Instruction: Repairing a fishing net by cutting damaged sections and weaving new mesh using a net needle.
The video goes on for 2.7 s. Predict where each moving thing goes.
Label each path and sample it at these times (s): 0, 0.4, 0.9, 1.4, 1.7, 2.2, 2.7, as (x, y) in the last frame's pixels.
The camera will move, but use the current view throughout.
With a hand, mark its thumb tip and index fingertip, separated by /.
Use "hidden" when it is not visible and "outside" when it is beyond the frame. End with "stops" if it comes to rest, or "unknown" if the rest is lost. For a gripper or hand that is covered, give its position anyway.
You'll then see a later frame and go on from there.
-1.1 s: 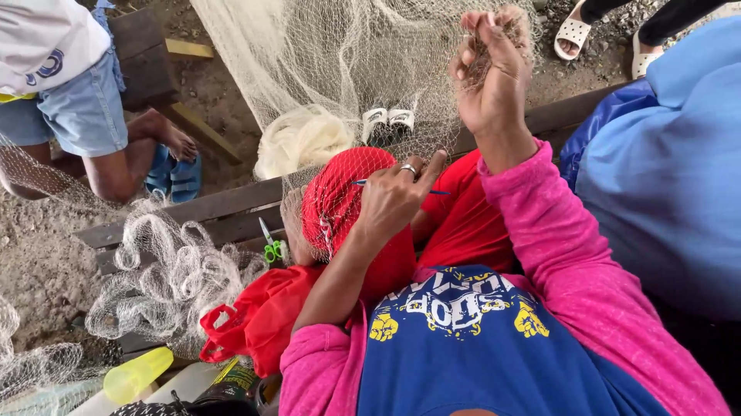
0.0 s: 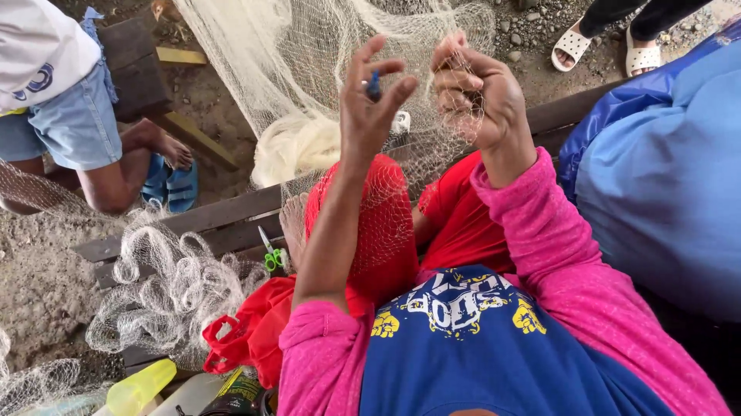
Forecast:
white fishing net: (399, 69) (390, 72) (380, 76) (371, 77) (371, 75) (379, 79) (384, 84)
blue net needle: (373, 84) (318, 112) (304, 129) (320, 132) (311, 128) (308, 128) (305, 132)
left hand: (414, 79)/(382, 40) (360, 96)/(350, 95) (341, 109)/(334, 109) (354, 113)/(347, 112) (342, 109)/(336, 107) stops
right hand: (456, 49)/(446, 43) (487, 25)/(498, 24) (467, 40)/(474, 47) (436, 68)/(451, 77) (449, 64)/(510, 32) (466, 71)/(491, 80) (447, 72)/(451, 56)

